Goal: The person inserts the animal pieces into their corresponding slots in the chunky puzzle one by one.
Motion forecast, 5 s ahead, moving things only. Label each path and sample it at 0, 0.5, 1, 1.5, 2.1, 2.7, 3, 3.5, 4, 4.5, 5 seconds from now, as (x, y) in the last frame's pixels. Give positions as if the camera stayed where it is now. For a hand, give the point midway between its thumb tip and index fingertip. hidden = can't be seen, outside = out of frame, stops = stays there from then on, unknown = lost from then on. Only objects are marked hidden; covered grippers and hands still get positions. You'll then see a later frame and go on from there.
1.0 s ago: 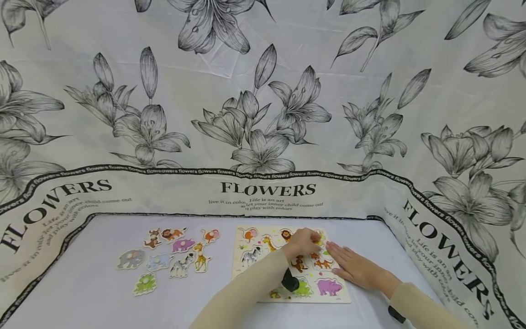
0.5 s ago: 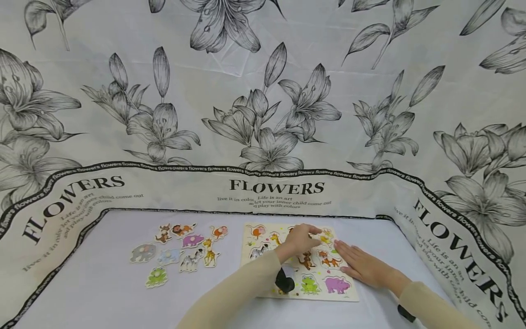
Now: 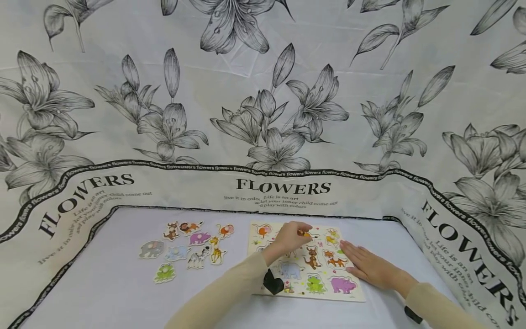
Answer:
left hand: (319, 232) (300, 229) (275, 231) (246, 232) (216, 239) (196, 246) (186, 251) (179, 259) (178, 264) stops

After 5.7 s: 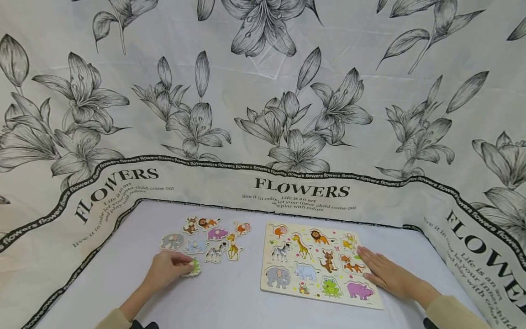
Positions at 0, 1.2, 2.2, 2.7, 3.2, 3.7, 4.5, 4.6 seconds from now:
green frog puzzle piece: (192, 267) (236, 260) (276, 264) (294, 271) (308, 274) (318, 280) (330, 285) (331, 285)
left hand: (203, 263) (246, 257) (284, 260) (304, 266) (315, 271) (324, 273) (336, 280) (337, 280)

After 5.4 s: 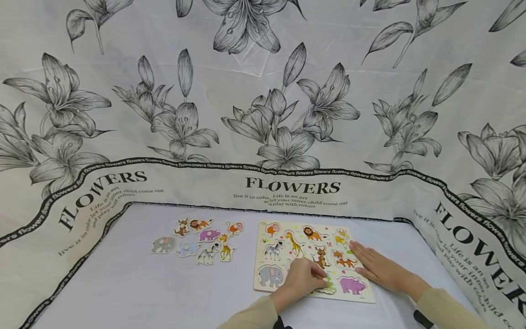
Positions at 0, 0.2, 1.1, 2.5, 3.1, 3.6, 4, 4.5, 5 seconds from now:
left hand: (335, 279) (335, 280) (335, 281) (330, 283) (309, 272) (285, 261) (265, 255) (240, 252) (217, 250)

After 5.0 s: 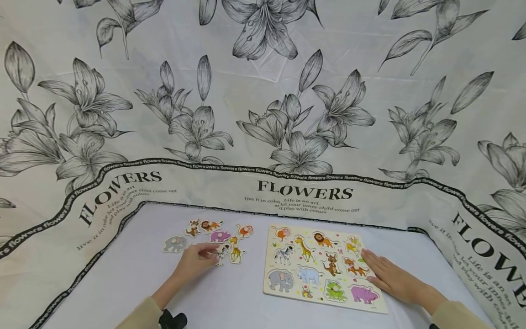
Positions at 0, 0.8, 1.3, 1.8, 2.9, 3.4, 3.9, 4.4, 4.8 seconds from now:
purple hippo puzzle piece: (220, 237) (220, 237) (220, 237) (220, 236) (221, 236) (221, 235) (222, 235) (228, 235) (237, 238)
left hand: (228, 252) (224, 234) (227, 231) (227, 232) (229, 234) (230, 234) (230, 233) (238, 234) (246, 237)

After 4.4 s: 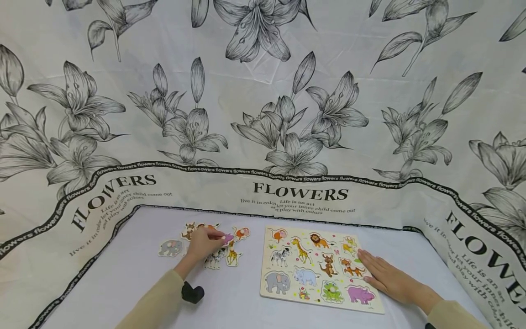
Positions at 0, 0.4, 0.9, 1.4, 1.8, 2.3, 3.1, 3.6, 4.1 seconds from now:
purple hippo puzzle piece: (224, 238) (233, 241) (246, 245) (262, 251) (279, 257) (301, 265) (334, 279) (347, 284) (354, 288)
left hand: (234, 237) (242, 239) (255, 244) (270, 251) (286, 255) (308, 263) (341, 277) (354, 281) (360, 285)

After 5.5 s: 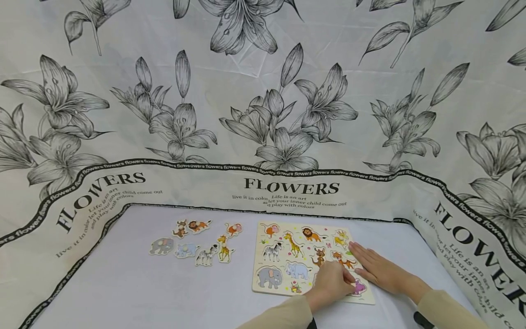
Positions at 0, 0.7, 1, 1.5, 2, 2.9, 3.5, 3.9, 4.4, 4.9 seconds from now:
left hand: (362, 284) (361, 284) (357, 279) (346, 273) (327, 262) (295, 249) (271, 243) (252, 241) (236, 241) (234, 242)

